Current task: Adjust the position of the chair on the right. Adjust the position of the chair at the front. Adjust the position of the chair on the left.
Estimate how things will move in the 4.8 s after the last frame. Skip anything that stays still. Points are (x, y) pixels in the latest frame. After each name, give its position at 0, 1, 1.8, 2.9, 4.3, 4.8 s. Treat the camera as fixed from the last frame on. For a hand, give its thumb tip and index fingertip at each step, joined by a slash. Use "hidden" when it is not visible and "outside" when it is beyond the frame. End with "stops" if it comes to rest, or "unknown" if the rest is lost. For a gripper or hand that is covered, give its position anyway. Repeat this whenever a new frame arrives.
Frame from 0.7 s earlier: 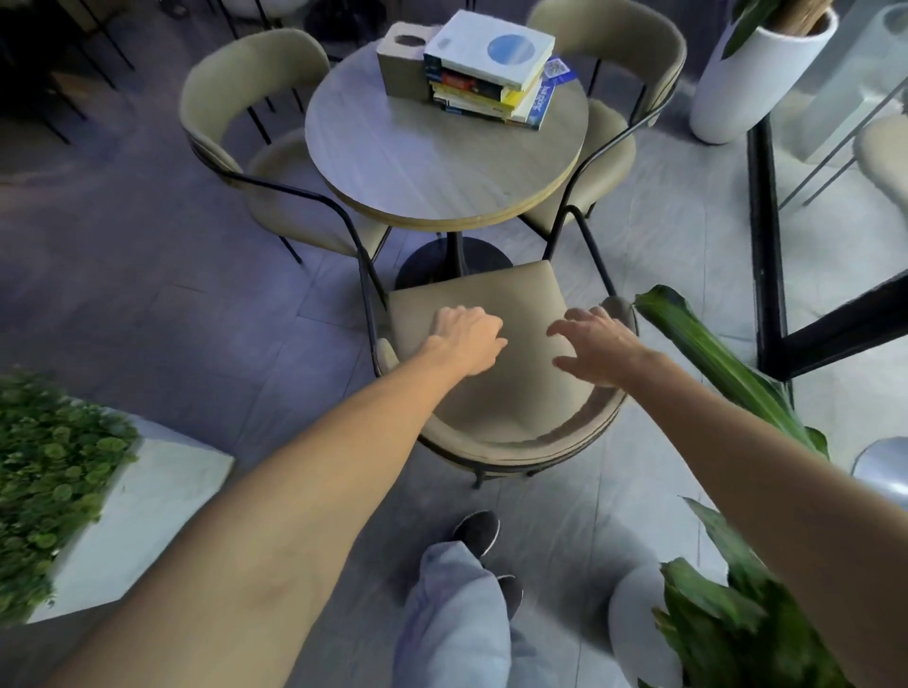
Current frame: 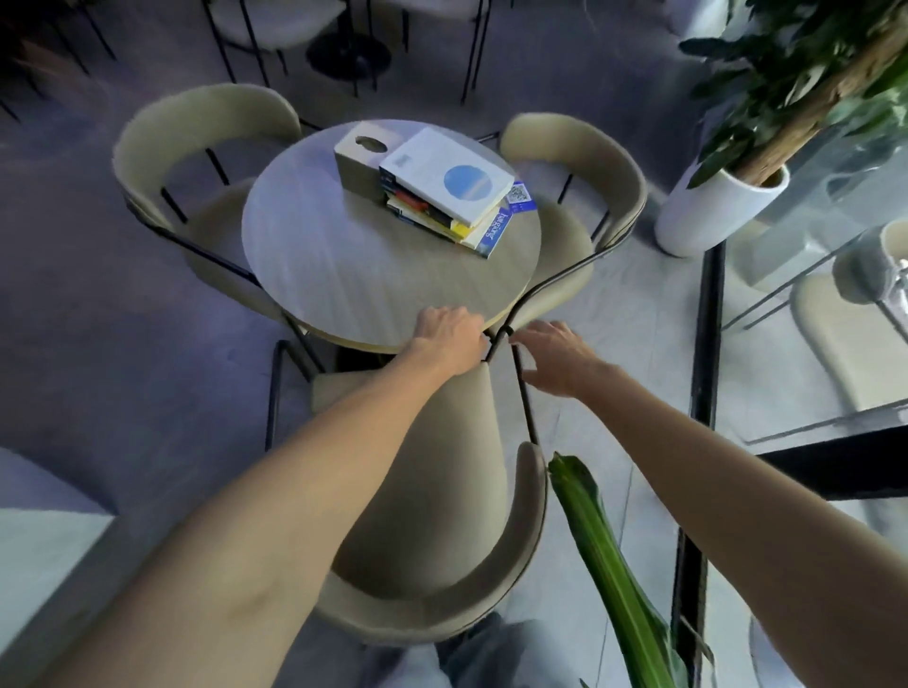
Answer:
beige padded chair with black metal frame: (423, 496) (423, 496) (411, 479) (436, 482) stops
left hand: (482, 329)/(468, 325) (440, 417)/(423, 412) (399, 660)/(392, 613) (380, 610)/(365, 587) (654, 168)/(627, 164) (616, 117)/(597, 124)
right hand: (526, 372)/(511, 337) (492, 443)/(477, 409) (451, 595)/(459, 590) (431, 593)/(438, 571) (685, 180)/(662, 165) (648, 110)/(622, 106)

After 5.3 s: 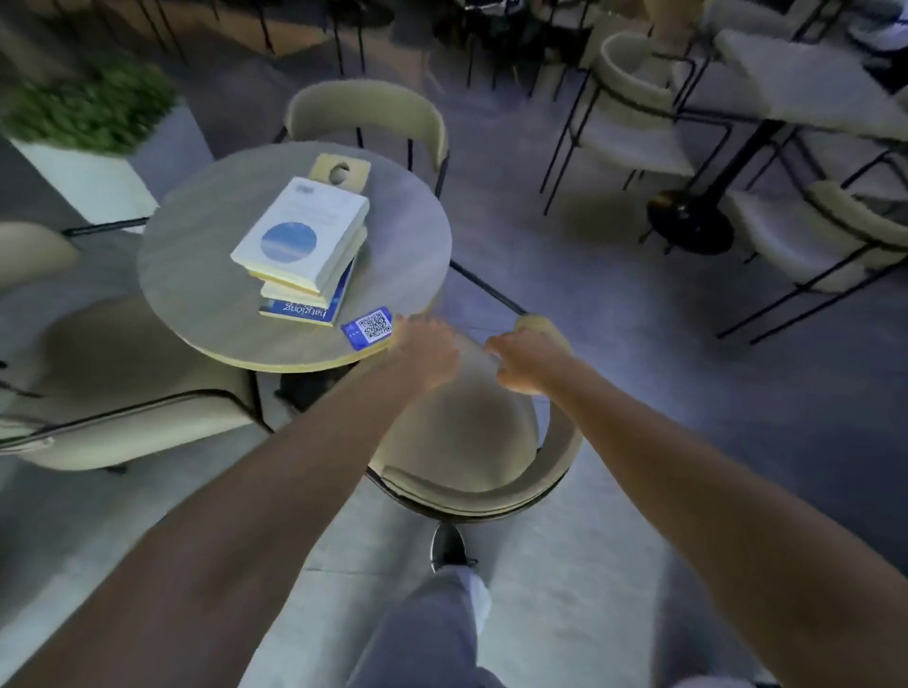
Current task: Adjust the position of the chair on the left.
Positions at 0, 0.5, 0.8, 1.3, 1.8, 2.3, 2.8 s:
left hand: (449, 346)/(440, 332) (447, 360)/(429, 357) (478, 406)/(459, 402) (540, 473)/(517, 471) (522, 509)/(523, 487) (524, 518)/(529, 491) (536, 527)/(538, 499)
right hand: (509, 365)/(495, 357) (509, 357)/(497, 354) (524, 394)/(500, 387) (562, 438)/(556, 435) (567, 434)/(568, 441) (579, 464)/(573, 449) (601, 451)/(585, 452)

